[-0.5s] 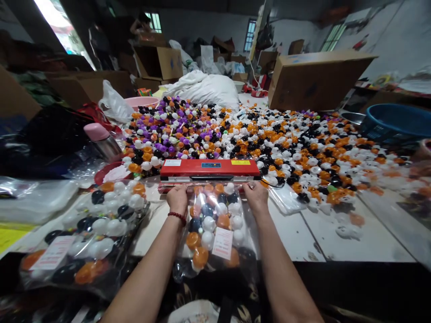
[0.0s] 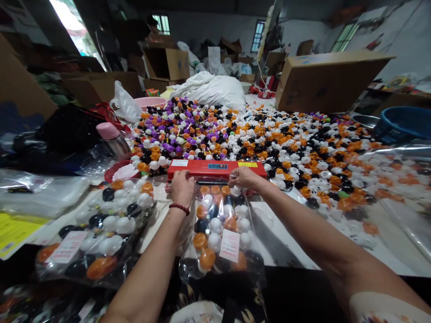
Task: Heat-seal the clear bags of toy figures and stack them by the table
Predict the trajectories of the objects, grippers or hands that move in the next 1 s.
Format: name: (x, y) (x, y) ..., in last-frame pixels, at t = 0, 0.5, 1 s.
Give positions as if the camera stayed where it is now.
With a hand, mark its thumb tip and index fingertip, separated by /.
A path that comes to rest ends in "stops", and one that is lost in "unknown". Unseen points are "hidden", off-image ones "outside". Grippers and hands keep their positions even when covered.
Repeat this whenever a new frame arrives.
left hand: (192, 178)/(191, 175) (193, 178)/(194, 178) (210, 155)/(208, 158)

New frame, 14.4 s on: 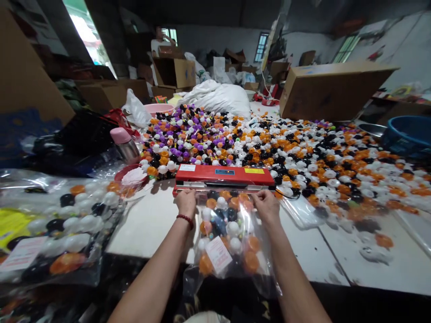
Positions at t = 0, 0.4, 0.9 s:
right hand: (252, 191)/(255, 196) (236, 188)/(239, 189) (237, 190)/(237, 192)

